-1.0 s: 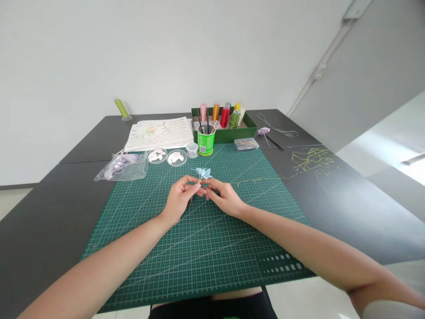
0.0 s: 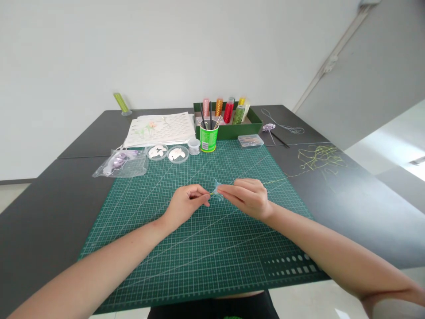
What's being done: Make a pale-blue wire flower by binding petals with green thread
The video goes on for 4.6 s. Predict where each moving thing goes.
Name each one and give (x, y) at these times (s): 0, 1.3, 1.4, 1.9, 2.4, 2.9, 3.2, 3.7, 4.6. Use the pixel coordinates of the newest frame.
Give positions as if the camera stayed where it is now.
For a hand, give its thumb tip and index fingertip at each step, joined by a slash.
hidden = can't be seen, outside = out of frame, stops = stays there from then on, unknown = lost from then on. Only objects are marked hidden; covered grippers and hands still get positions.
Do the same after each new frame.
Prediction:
pale-blue wire flower: (216, 191) (220, 190) (213, 182) (200, 167) (200, 173) (214, 189) (225, 203) (229, 212) (226, 198)
long green thread: (319, 159) (313, 155) (313, 155) (309, 155) (303, 158) (308, 158) (308, 156) (307, 157) (315, 156)
left hand: (212, 195)/(210, 200) (209, 193)/(209, 198) (204, 187)/(203, 191) (192, 175)/(192, 179) (193, 179)/(192, 184) (206, 195)/(206, 200) (214, 205)/(213, 211) (218, 214)/(216, 219) (216, 203)/(213, 207)
right hand: (221, 192)/(217, 193) (217, 179)/(216, 183) (217, 180)/(215, 184) (213, 192)/(210, 193) (211, 200)/(209, 201) (221, 192)/(217, 192) (222, 188)/(222, 189) (220, 184)/(221, 185) (219, 188)/(217, 191)

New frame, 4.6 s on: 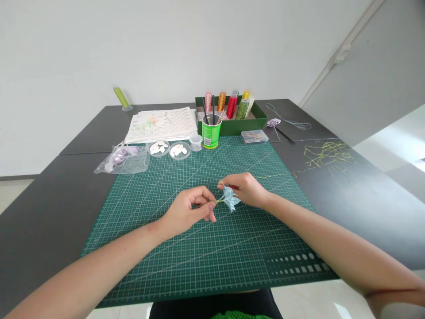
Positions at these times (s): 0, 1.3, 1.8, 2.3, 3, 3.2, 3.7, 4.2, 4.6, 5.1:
pale-blue wire flower: (228, 198) (212, 178) (233, 209) (238, 214) (225, 187) (213, 175) (207, 167) (206, 169) (215, 183) (226, 207)
long green thread: (327, 154) (331, 153) (328, 153) (327, 152) (323, 153) (321, 152) (318, 150) (316, 150) stops
left hand: (218, 204)/(214, 208) (205, 184)/(203, 188) (221, 213)/(218, 217) (225, 217)/(221, 221) (214, 195)/(210, 200) (205, 184)/(201, 190) (199, 177)/(196, 182) (200, 178)/(198, 183) (208, 190)/(206, 195) (216, 211)/(213, 215)
right hand: (221, 187)/(219, 190) (221, 195)/(218, 198) (224, 185)/(225, 188) (222, 182)/(223, 186) (220, 187)/(223, 194) (218, 188)/(220, 195) (217, 194)/(215, 196) (216, 202)/(218, 202) (219, 201)/(221, 202) (221, 189)/(224, 192)

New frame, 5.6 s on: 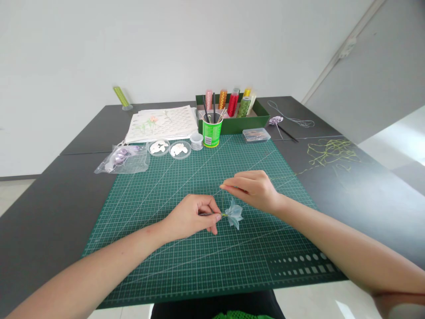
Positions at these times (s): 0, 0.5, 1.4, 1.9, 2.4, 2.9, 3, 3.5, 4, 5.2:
pale-blue wire flower: (233, 214) (232, 202) (211, 172) (215, 181) (231, 213) (236, 218) (239, 222) (227, 193) (204, 167) (202, 166)
left hand: (223, 219)/(218, 222) (218, 207)/(214, 212) (203, 180)/(200, 188) (208, 187)/(205, 193) (220, 215)/(217, 220) (224, 221)/(219, 225) (226, 224)/(220, 228) (215, 200)/(211, 208) (196, 179)/(195, 183) (196, 178)/(199, 179)
right hand: (224, 187)/(225, 189) (223, 186)/(222, 189) (222, 203)/(222, 206) (225, 199)/(226, 203) (226, 196)/(227, 200) (222, 189)/(224, 194) (221, 191)/(223, 196) (222, 188)/(230, 197) (219, 193)/(221, 202) (230, 175)/(223, 176)

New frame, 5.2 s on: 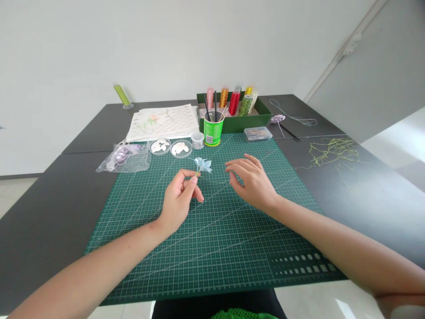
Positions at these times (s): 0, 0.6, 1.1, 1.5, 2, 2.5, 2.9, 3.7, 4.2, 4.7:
pale-blue wire flower: (203, 166) (206, 167) (228, 197) (235, 214) (236, 205) (214, 174) (205, 168) (224, 192) (233, 207) (235, 209)
left hand: (197, 177)/(200, 178) (200, 178)/(202, 179) (218, 201)/(215, 209) (225, 217)/(221, 225) (223, 209)/(219, 216) (203, 183)/(202, 190) (196, 177)/(195, 183) (215, 193)/(212, 198) (224, 208)/(219, 214) (225, 211)/(220, 215)
right hand: (231, 174)/(224, 175) (222, 195)/(217, 199) (232, 192)/(222, 197) (223, 181)/(215, 179) (221, 182)/(216, 183) (218, 189)/(217, 194) (219, 200)/(217, 203) (230, 188)/(221, 191) (226, 180)/(218, 181) (222, 182)/(216, 183)

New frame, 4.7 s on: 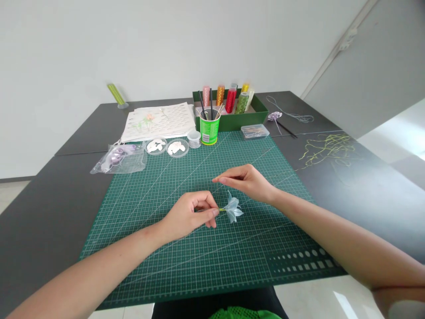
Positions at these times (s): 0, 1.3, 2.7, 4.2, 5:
pale-blue wire flower: (232, 209) (208, 171) (198, 164) (224, 206) (223, 193)
long green thread: (328, 148) (331, 148) (326, 148) (305, 149) (315, 150)
left hand: (221, 212)/(216, 217) (200, 183)/(202, 180) (191, 173)/(193, 173) (214, 207)/(211, 211) (212, 199)/(210, 202)
right hand: (217, 181)/(212, 183) (215, 196)/(210, 204) (218, 197)/(209, 197) (213, 179)/(207, 181) (213, 184)/(212, 191)

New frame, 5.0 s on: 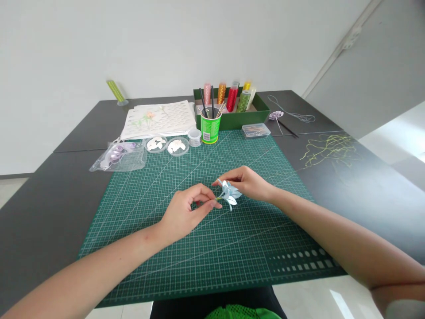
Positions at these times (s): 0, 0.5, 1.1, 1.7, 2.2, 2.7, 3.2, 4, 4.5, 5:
pale-blue wire flower: (228, 194) (211, 173) (205, 168) (208, 168) (208, 168) (218, 180) (236, 213) (238, 204) (215, 172) (209, 170)
long green thread: (329, 149) (335, 147) (342, 148) (345, 148) (349, 147) (353, 145) (346, 146) (347, 144) (353, 145) (355, 145)
left hand: (216, 200)/(214, 203) (203, 185)/(201, 183) (202, 180)/(201, 182) (204, 181)/(203, 183) (204, 180)/(203, 182) (212, 189)/(209, 195) (225, 217)/(221, 224) (224, 212)/(220, 219) (205, 186)/(205, 188) (204, 182)/(204, 185)
right hand: (217, 184)/(216, 191) (219, 202)/(213, 206) (233, 158)/(228, 174) (227, 171)/(215, 167) (222, 186)/(215, 189) (227, 190)/(223, 196) (223, 186)/(215, 185) (222, 192)/(217, 194) (224, 199)/(220, 201) (226, 176)/(224, 189)

